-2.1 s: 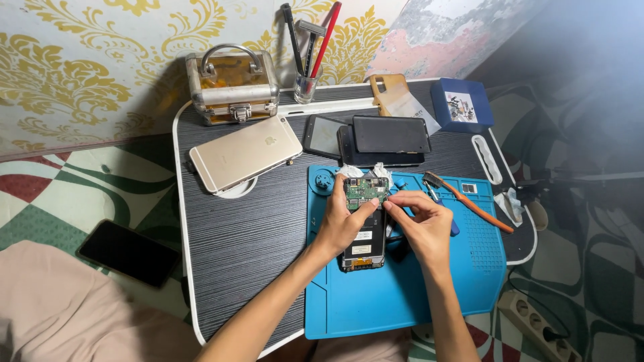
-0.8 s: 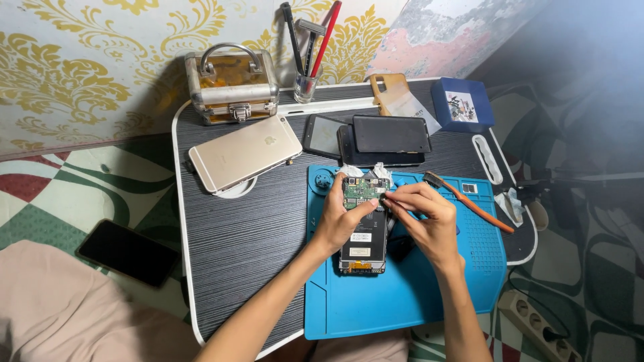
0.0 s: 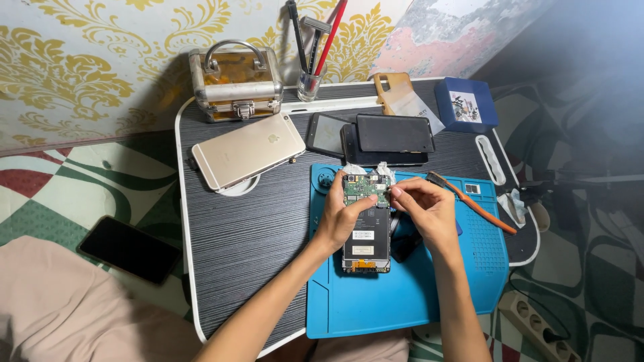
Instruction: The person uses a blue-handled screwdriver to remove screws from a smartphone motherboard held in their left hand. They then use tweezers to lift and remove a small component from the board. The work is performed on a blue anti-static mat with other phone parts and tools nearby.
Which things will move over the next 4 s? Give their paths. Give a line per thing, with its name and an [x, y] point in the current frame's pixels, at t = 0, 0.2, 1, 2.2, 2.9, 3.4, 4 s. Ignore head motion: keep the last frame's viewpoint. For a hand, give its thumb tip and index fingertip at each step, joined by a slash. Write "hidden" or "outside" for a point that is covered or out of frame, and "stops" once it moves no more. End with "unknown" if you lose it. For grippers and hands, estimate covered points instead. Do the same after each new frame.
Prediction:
left hand: [389, 193]/[349, 166] [386, 195]/[349, 167] [386, 200]/[356, 168] [376, 202]/[361, 186] [375, 204]/[360, 187] [375, 201]/[358, 186] [389, 203]/[369, 187]
right hand: [392, 189]/[391, 189] [391, 194]/[391, 190] [391, 205]/[394, 200] [389, 206]/[395, 195] [386, 204]/[402, 200] [392, 206]/[398, 199] [387, 203]/[402, 201]

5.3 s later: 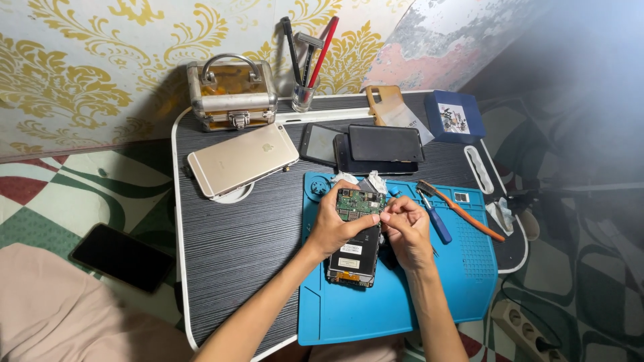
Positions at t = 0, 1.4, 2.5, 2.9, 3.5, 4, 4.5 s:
opened smartphone with exposed green motherboard: [355, 237] [356, 238] [357, 235] [347, 232] [328, 213] [328, 211] [334, 209]
left hand: [376, 216]/[359, 194] [378, 217]/[362, 194] [378, 212]/[361, 191] [365, 204]/[349, 186] [337, 186]/[326, 173] [335, 187]/[325, 174] [346, 181]/[328, 167]
right hand: [382, 212]/[393, 210] [381, 216]/[412, 220] [380, 213]/[408, 218] [422, 202]/[434, 193] [454, 244]/[443, 270] [384, 260]/[422, 216] [376, 253]/[392, 231]

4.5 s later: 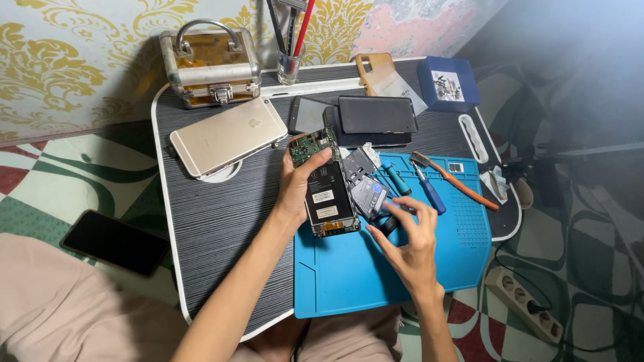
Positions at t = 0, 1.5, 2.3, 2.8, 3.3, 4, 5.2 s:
opened smartphone with exposed green motherboard: [324, 184] [328, 174] [329, 173] [331, 173] [333, 173] stops
left hand: [335, 154]/[316, 141] [283, 144]/[303, 127] [289, 148]/[304, 129] [291, 150]/[306, 128] [286, 154]/[305, 127] [288, 157]/[305, 129] [295, 160]/[312, 131]
right hand: [369, 228]/[384, 204] [352, 210]/[352, 211] [326, 188]/[321, 185] [327, 188]/[322, 186] [320, 192]/[315, 195] [320, 193]/[322, 195] [323, 190]/[317, 188]

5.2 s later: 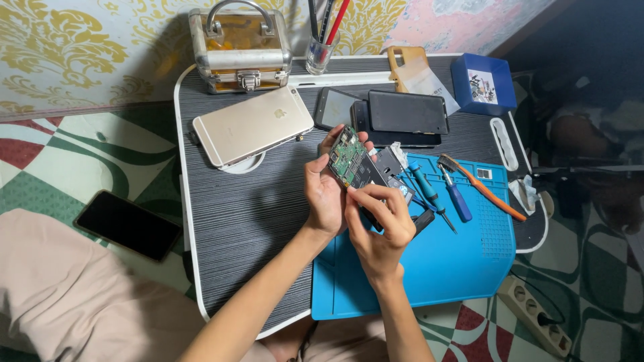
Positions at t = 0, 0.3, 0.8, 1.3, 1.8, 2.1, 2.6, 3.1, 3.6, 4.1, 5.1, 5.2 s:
left hand: [323, 157]/[341, 128] [323, 157]/[342, 127] [326, 159]/[344, 127] [333, 165]/[341, 125] [322, 165]/[338, 125] [320, 163]/[340, 120] [299, 149]/[354, 125] [303, 149]/[352, 126] [309, 148]/[356, 129] [301, 146]/[353, 129] [294, 141]/[345, 123] [296, 142]/[346, 124]
right hand: [353, 192]/[348, 190] [351, 190]/[351, 186] [353, 190]/[354, 186] [355, 193]/[349, 191] [348, 194]/[353, 193] [348, 195]/[353, 196] [344, 200]/[346, 202] [346, 201]/[341, 201] [346, 201]/[346, 201] [340, 199]/[342, 200] [351, 206]/[371, 187] [349, 209]/[370, 187]

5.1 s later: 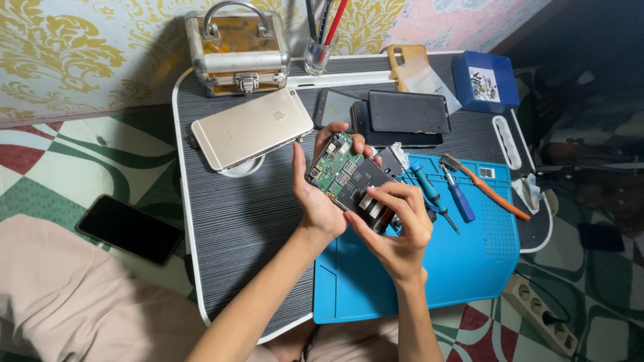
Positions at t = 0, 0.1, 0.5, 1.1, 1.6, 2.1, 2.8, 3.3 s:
opened smartphone with exposed green motherboard: [359, 184] [360, 183] [359, 182] [396, 195] [423, 182] [424, 182] [397, 183] [358, 164]
left hand: [292, 143]/[343, 125] [294, 144]/[344, 126] [297, 145]/[349, 125] [392, 192]/[377, 128] [410, 190]/[408, 172] [404, 186]/[405, 167] [386, 190]/[381, 143] [329, 149]/[378, 144]
right hand: [351, 209]/[371, 189] [349, 211]/[370, 189] [347, 209]/[402, 149] [406, 219]/[390, 178] [405, 204]/[434, 167] [405, 205]/[436, 168] [384, 212]/[403, 172] [353, 180]/[375, 146]

